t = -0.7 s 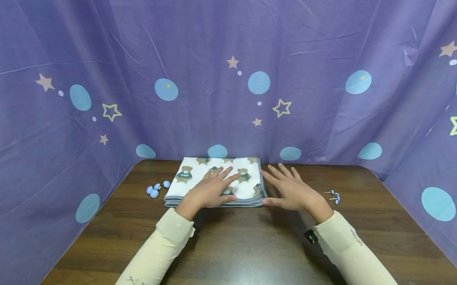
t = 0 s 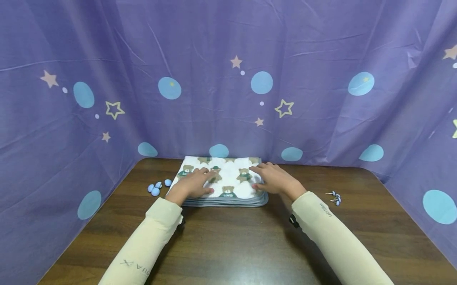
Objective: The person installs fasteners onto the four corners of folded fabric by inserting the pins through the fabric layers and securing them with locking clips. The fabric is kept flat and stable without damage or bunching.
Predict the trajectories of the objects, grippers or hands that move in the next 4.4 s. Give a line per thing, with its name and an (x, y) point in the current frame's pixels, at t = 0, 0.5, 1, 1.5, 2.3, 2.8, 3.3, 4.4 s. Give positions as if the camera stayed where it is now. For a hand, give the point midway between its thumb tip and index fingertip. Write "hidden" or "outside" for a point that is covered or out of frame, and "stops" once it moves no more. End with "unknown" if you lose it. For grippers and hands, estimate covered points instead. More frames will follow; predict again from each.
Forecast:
folded bear-print fabric: (220, 181) (221, 181) (220, 181) (222, 181) (233, 185) (243, 187) (252, 190) (257, 194)
left hand: (210, 182) (207, 182) (208, 184) (209, 185) (220, 189) (231, 191) (239, 195) (248, 201)
right hand: (245, 178) (236, 178) (236, 180) (238, 181) (250, 186) (262, 188) (271, 191) (284, 193)

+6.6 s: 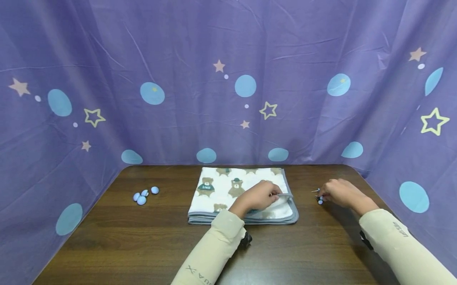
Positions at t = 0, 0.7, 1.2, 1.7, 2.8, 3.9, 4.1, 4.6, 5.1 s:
blue-headed fastener pin: hidden (310, 188) (292, 182) (279, 179) (270, 177) hidden hidden hidden hidden
left hand: (275, 197) (264, 181) (258, 175) (256, 174) (258, 173) (258, 173) (259, 174) (246, 171) (204, 173)
right hand: (316, 200) (305, 190) (286, 184) (271, 181) (262, 178) (260, 171) (261, 174) stops

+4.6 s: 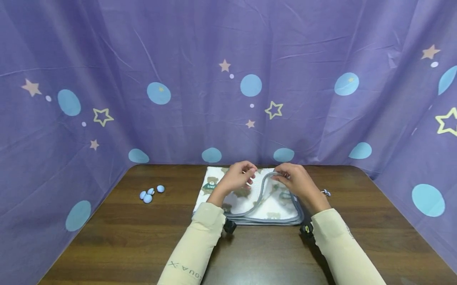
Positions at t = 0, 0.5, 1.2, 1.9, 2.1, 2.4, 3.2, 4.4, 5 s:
round light blue locking clip: (161, 188) (161, 188) (161, 188) (160, 188) (161, 189) (162, 184) (195, 167) (259, 167) (263, 167)
left hand: (251, 171) (209, 173) (163, 182) (158, 190) (158, 190) (159, 183) (192, 168) (253, 167) (259, 168)

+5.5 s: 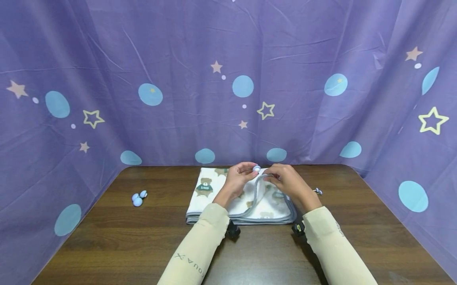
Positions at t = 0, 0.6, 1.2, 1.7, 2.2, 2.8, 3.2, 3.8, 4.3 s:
left hand: (252, 169) (253, 170) (254, 173) (252, 171) (253, 187) (247, 181) (237, 175) (226, 174) (222, 173)
right hand: (258, 178) (259, 177) (260, 177) (262, 175) (262, 177) (265, 174) (274, 180) (296, 192) (309, 203)

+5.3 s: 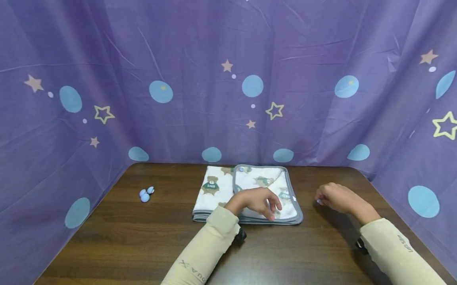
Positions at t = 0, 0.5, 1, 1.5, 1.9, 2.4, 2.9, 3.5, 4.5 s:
blue-headed fastener pin: (318, 201) (313, 198) (306, 195) (299, 191) (290, 187) (278, 184) (276, 181) (272, 180) hidden
left hand: (271, 215) (271, 221) (271, 210) (266, 193) (260, 182) stops
right hand: (317, 203) (309, 199) (301, 197) (295, 192) (285, 188) (273, 185) (270, 182) (266, 179) (265, 173)

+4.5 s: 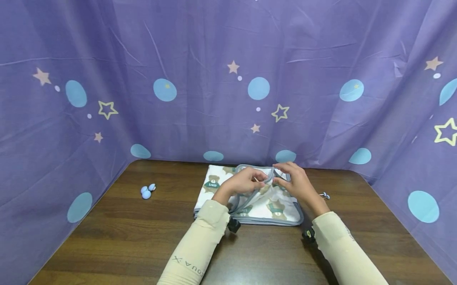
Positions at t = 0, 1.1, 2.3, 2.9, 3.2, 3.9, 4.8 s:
left hand: (261, 183) (262, 186) (176, 185) (147, 186) (147, 190) (145, 195) (155, 188)
right hand: (268, 173) (269, 179) (272, 181) (275, 179) stops

